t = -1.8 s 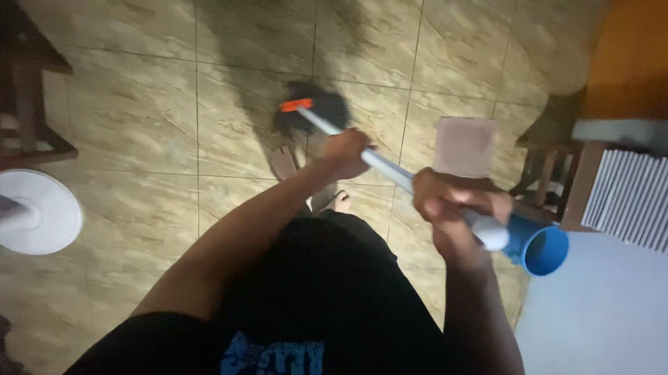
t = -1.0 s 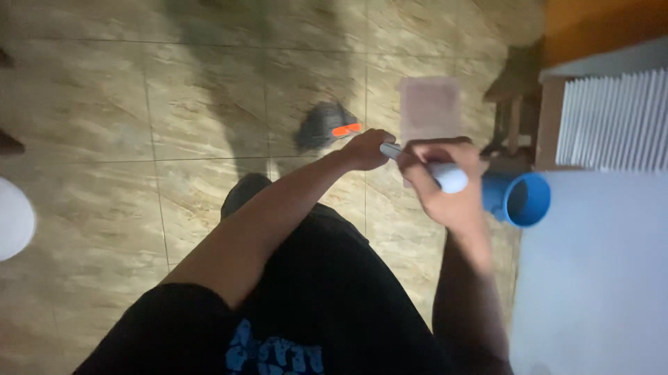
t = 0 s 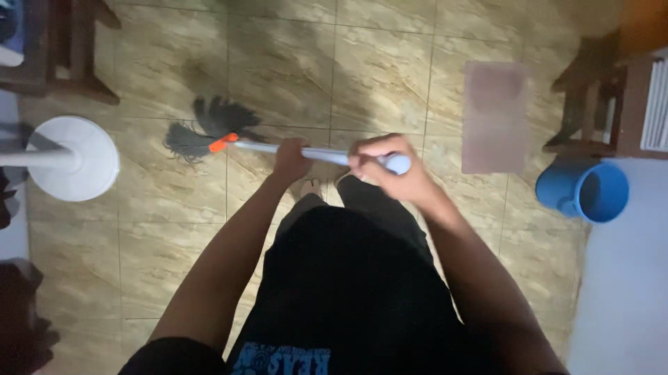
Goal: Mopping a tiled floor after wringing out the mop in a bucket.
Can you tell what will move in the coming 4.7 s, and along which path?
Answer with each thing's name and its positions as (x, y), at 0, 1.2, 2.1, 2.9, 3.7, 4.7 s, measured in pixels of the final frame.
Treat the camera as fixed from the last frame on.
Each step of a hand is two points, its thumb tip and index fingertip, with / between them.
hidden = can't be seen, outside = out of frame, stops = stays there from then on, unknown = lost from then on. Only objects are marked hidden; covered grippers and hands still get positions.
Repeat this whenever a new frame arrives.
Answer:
string mop with orange clamp: (271, 149) outside outside outside outside (630, 52)
left hand: (315, 155)/(311, 152) (528, 73)/(544, 31) outside outside outside (585, 91)/(573, 90)
right hand: (359, 166)/(354, 163) outside outside outside outside outside

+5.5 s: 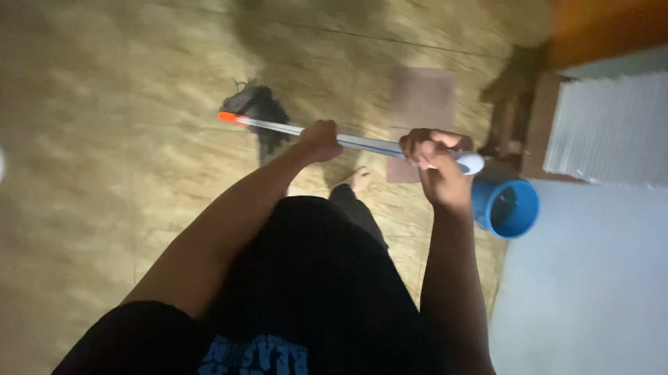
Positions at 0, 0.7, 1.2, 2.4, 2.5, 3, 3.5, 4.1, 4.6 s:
string mop with orange clamp: (294, 130) (230, 149) (334, 172) (392, 189) (396, 200) (205, 242) (99, 290) (276, 284) (290, 228)
left hand: (339, 148)/(330, 135) (302, 155)/(303, 151) (385, 194)/(388, 184) (410, 204)/(409, 197) (412, 211)/(412, 203) (268, 215)/(267, 209) (172, 244)/(171, 237) (325, 262)/(326, 253) (318, 218)/(315, 210)
right hand: (429, 151)/(430, 158) (262, 186)/(270, 203) (430, 231)/(429, 251) (427, 287)/(439, 299) (433, 299)/(445, 314) (248, 330)/(264, 324) outside outside (297, 333)/(309, 341)

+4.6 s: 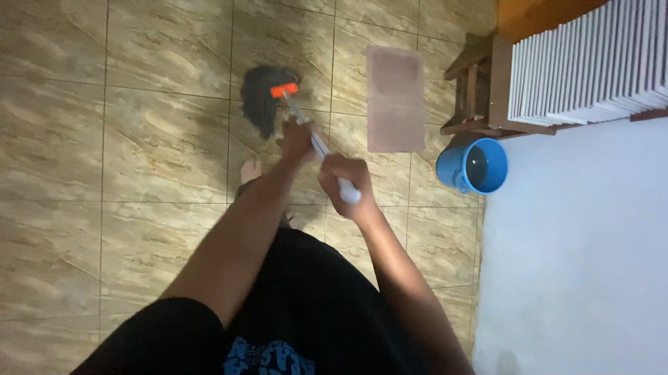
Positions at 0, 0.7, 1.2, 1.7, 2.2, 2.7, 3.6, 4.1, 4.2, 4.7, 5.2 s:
string mop with orange clamp: (300, 116) outside (389, 146) (399, 94) (412, 25) (417, 191) (171, 153) (87, 170) (112, 197) (231, 293) (98, 252)
left hand: (319, 139)/(315, 132) (319, 68)/(307, 23) (394, 184)/(392, 182) (386, 110)/(387, 92) (372, 99)/(370, 65) (417, 228)/(415, 220) (223, 177)/(220, 170) (190, 179)/(186, 178) (211, 210)/(217, 201) (293, 300)/(286, 297) (189, 244)/(183, 232)
right hand: (322, 175)/(334, 182) (346, 17)/(344, 25) (477, 185)/(468, 204) (443, 112)/(437, 132) (429, 68)/(420, 86) (533, 241)/(511, 267) (253, 191)/(259, 215) (92, 204)/(131, 236) (101, 240)/(129, 281) outside (154, 341)/(176, 345)

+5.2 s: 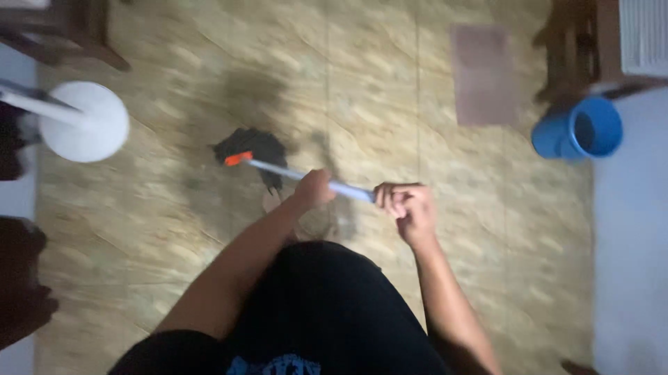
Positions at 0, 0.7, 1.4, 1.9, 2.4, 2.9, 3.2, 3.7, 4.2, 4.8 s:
string mop with orange clamp: (295, 175) (271, 114) (189, 81) (178, 40) outside outside outside outside outside (134, 0)
left hand: (334, 191)/(328, 181) (336, 147)/(334, 143) (254, 111)/(259, 99) (245, 75)/(235, 74) outside outside outside outside outside (227, 44)/(223, 31)
right hand: (400, 201)/(404, 215) (278, 109)/(291, 141) (197, 55)/(222, 86) outside/(224, 2) outside outside outside outside outside outside

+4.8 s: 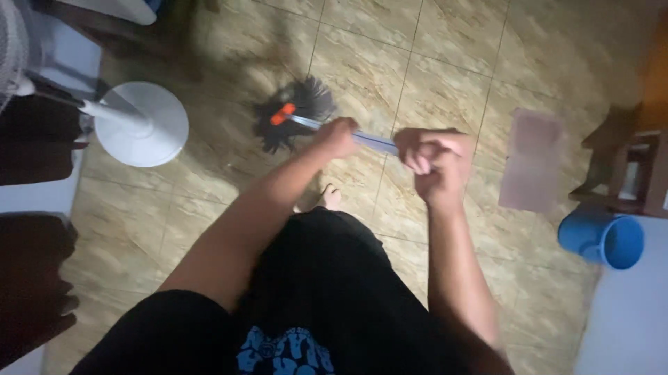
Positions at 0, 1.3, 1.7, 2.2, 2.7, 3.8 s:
string mop with orange clamp: (317, 126) (305, 256) (213, 264) (316, 305) (270, 306) (148, 298)
left hand: (358, 142)/(355, 127) (346, 240)/(343, 232) (258, 243)/(250, 239) (364, 298)/(363, 296) (332, 302)/(329, 286) (233, 254)/(229, 254)
right hand: (436, 149)/(433, 170) (411, 368)/(412, 359) (272, 345)/(269, 346) outside outside outside

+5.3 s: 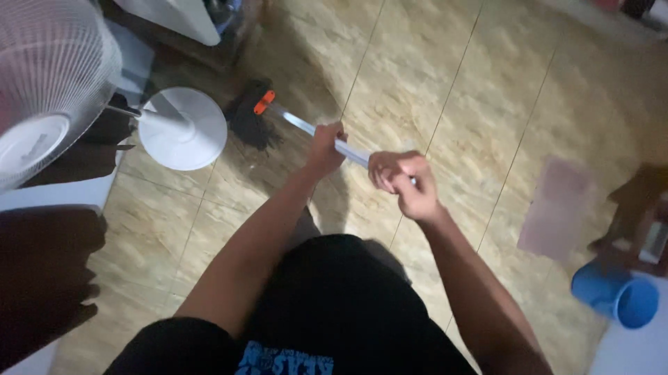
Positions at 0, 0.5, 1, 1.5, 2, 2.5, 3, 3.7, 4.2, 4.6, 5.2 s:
string mop with orange clamp: (311, 129) (392, 82) (582, 129) (521, 123) (357, 78) (443, 89) (609, 190) (527, 195) (418, 154) (469, 157) outside
left hand: (346, 141)/(341, 141) (399, 111)/(396, 107) (553, 176)/(550, 170) (517, 164)/(509, 157) (364, 113)/(364, 107) (443, 124)/(444, 121) (572, 223)/(566, 214) (524, 216)/(516, 207) (417, 172)/(416, 165) (468, 174)/(464, 168) (617, 246)/(618, 243)
right hand: (388, 170)/(399, 189) (477, 121)/(481, 140) outside outside (451, 102)/(458, 117) (539, 131)/(543, 149) outside outside (539, 208)/(537, 227) (599, 214)/(601, 232) outside

